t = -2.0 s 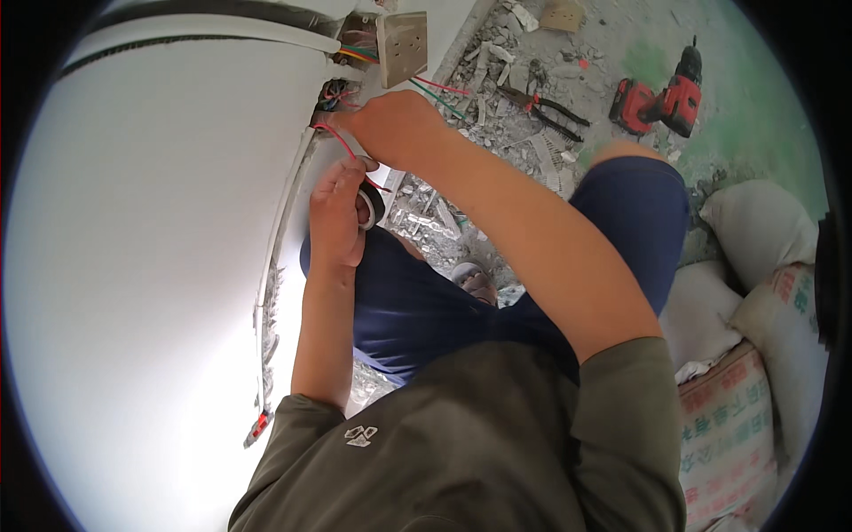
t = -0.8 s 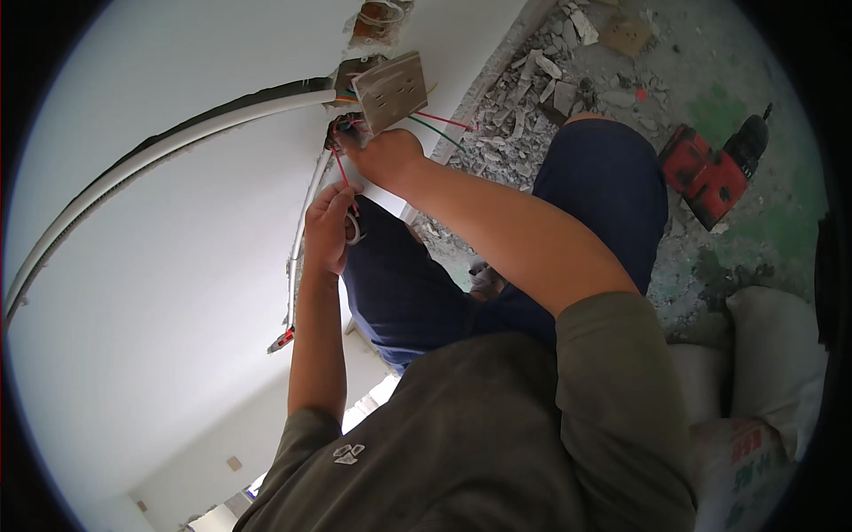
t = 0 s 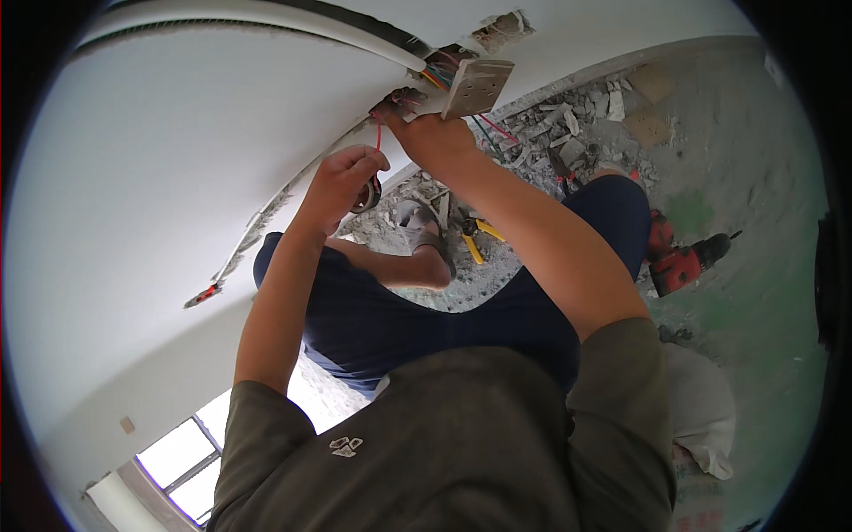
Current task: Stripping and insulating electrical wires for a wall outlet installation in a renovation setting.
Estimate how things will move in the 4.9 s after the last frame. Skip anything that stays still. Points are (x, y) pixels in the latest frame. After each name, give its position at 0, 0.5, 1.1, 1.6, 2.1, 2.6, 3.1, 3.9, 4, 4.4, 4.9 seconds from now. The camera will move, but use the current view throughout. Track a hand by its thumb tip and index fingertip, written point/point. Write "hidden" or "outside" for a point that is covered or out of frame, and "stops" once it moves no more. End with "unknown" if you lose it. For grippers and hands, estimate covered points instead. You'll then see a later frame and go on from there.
black electrical tape roll: (367, 194) (374, 194) (378, 198) (375, 197) (380, 197) (389, 193) (399, 194) (405, 191) (402, 192) (399, 196) (385, 202)
long red wire: (379, 138) (386, 136) (388, 137) (395, 134) (394, 131) (396, 129) (401, 129) (403, 124) (399, 124) (402, 125) (392, 128)
left hand: (378, 158)/(385, 169) (389, 157)/(395, 170) (390, 159)/(398, 169) (399, 151)/(402, 167) (402, 155)/(410, 169) (404, 153)/(412, 168) (412, 153)/(418, 165) (415, 149)/(425, 160) (414, 149)/(423, 162) (409, 155)/(419, 166) (404, 165)/(418, 171)
right hand: (410, 131)/(384, 106) (419, 126)/(396, 100) (438, 146)/(408, 114) (449, 170)/(445, 154) (409, 108)/(420, 97) (461, 116)/(451, 120) (471, 115)/(463, 114) (452, 104)/(422, 106) (453, 111)/(431, 109) (471, 114)/(450, 111) (444, 119)/(439, 112)

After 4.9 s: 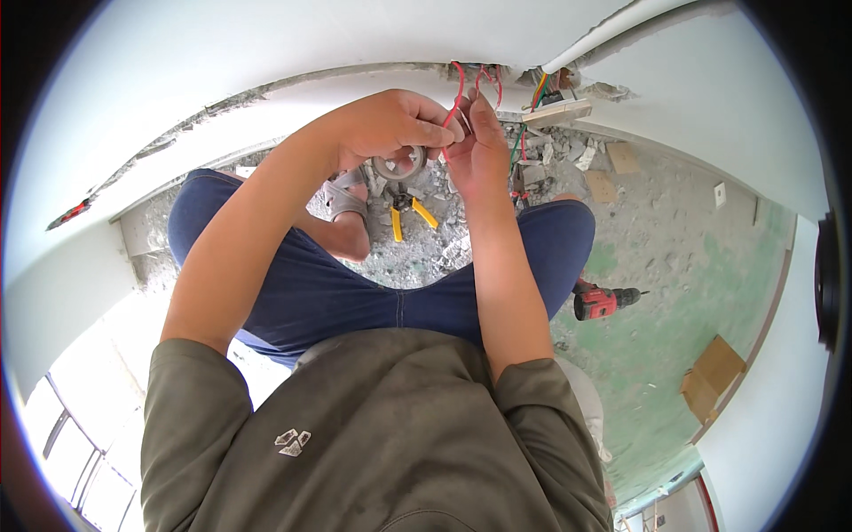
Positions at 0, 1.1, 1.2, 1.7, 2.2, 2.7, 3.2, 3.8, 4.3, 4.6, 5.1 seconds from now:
black electrical tape roll: (399, 160) (429, 144) (433, 145) (452, 157) (443, 164) (429, 151) (434, 180) (419, 175) (417, 150) (422, 151) (452, 142)
long red wire: (461, 89) (431, 86) (435, 87) (445, 94) (450, 97) (448, 91) (453, 105) (437, 104) (421, 87) (419, 86) (444, 83)
left hand: (455, 135)/(455, 145) (447, 110)/(446, 110) (448, 109)/(448, 110) (460, 121)/(460, 117) (459, 122)/(464, 122) (440, 105)/(448, 109) (468, 138)/(471, 151) (455, 128)/(461, 140) (443, 110)/(445, 112) (444, 109)/(448, 109) (472, 98)/(477, 108)
right hand: (483, 104)/(474, 92) (483, 105)/(477, 98) (482, 107)/(476, 98) (495, 112)/(491, 94) (489, 96)/(489, 84) (485, 98)/(485, 86) (494, 97)/(487, 87) (486, 95)/(481, 86) (504, 102)/(491, 87) (493, 106)/(489, 89) (499, 119)/(489, 114)

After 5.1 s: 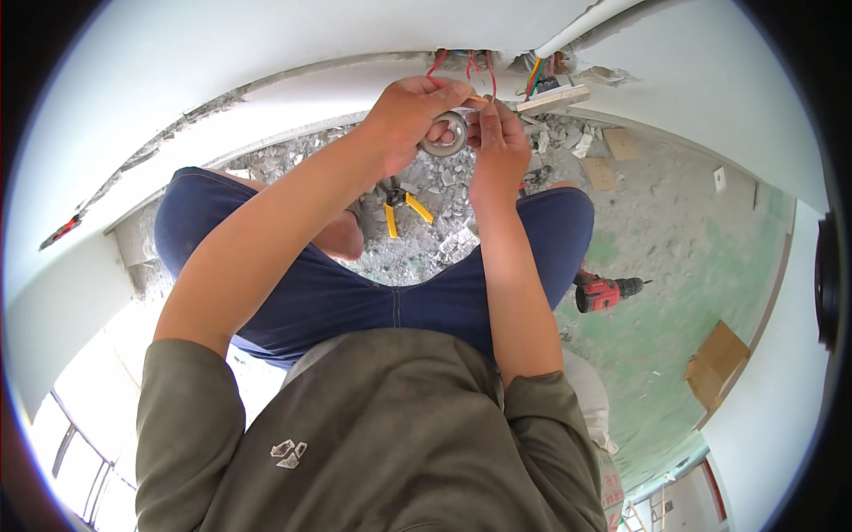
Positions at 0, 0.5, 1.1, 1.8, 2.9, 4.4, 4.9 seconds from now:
black electrical tape roll: (443, 133) (431, 139) (425, 132) (435, 130) (438, 122) (442, 117) (444, 118)
right hand: (492, 107)/(482, 102) (471, 119)/(479, 106) (475, 105)/(467, 104) (473, 105)/(464, 102) (482, 85)/(474, 80) (473, 96)/(480, 90) (475, 91)/(475, 86)

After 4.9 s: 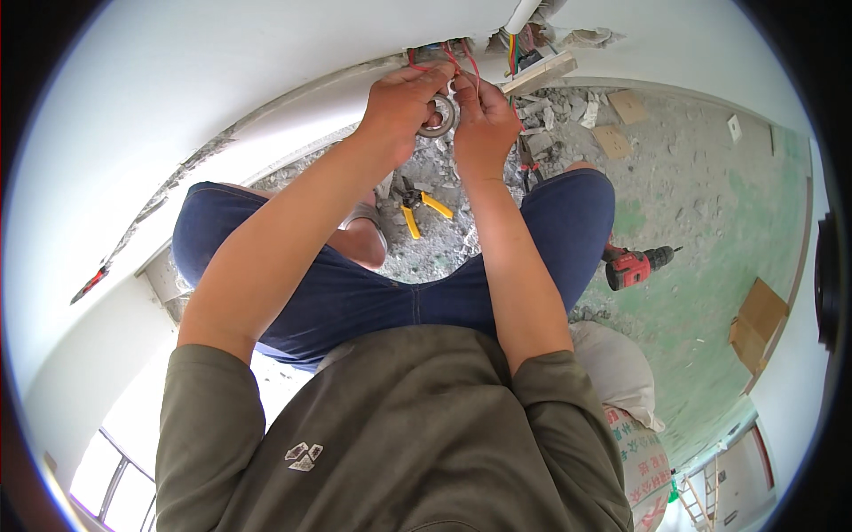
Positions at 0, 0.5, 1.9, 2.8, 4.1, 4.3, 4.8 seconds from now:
right hand: (461, 82)/(460, 77) (463, 80)/(455, 76) (450, 82)/(456, 79) (462, 77)/(453, 75) (459, 78)/(457, 76) (465, 74)/(456, 77) (594, 188)/(597, 173)

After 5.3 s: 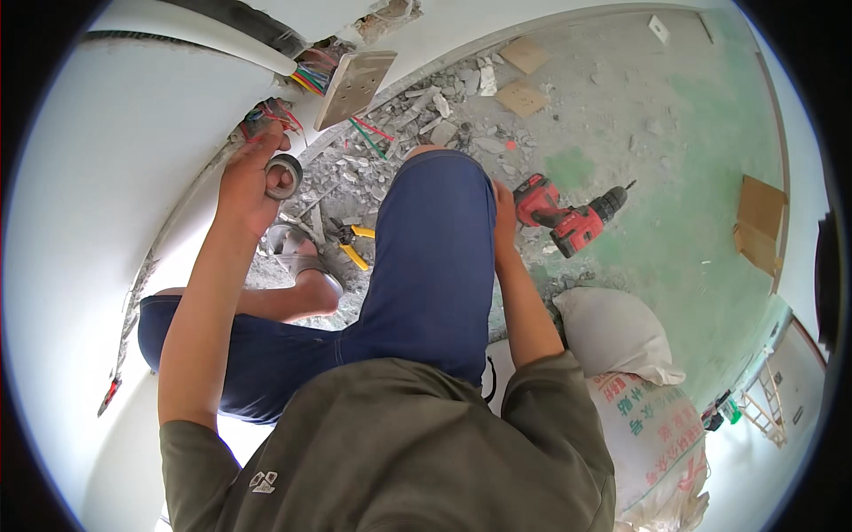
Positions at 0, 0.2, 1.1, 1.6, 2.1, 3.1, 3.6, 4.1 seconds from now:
black electrical tape roll: (281, 176) (277, 179) (287, 170) (292, 164) (294, 165) stops
pliers with black and red handles: (430, 153) (432, 149) (426, 196) (366, 162) (364, 155) (376, 157) (364, 171) (382, 153)
short kinked red wire: (274, 117) (276, 117) (284, 115) (286, 113) stops
left hand: (271, 130)/(276, 133) (271, 131)/(277, 136) (279, 117)/(281, 135) (283, 113)/(290, 127) (284, 115)/(291, 129) (290, 117)/(298, 126) stops
right hand: (483, 200)/(486, 181) (463, 183)/(466, 164) (407, 231)/(415, 212) (344, 188)/(357, 164) (345, 180)/(355, 157) (353, 184)/(367, 158) (337, 185)/(334, 195) (359, 185)/(373, 155)

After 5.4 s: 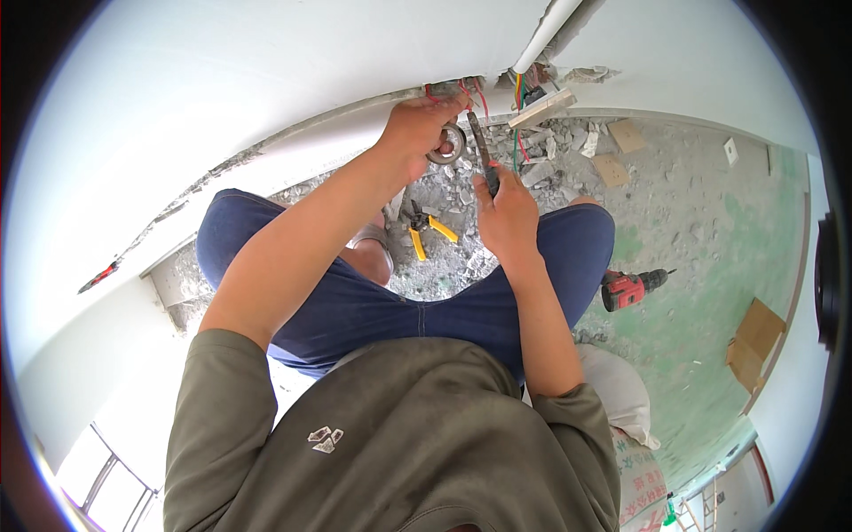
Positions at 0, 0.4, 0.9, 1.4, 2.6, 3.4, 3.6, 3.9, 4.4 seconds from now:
right hand: (478, 180)/(494, 166) (482, 177)/(460, 185) (484, 181)/(499, 167) (483, 180)/(457, 184) (477, 186)/(481, 180) (473, 190)/(474, 184) (482, 184)/(499, 169) (485, 182)/(504, 168) (487, 176)/(459, 181)

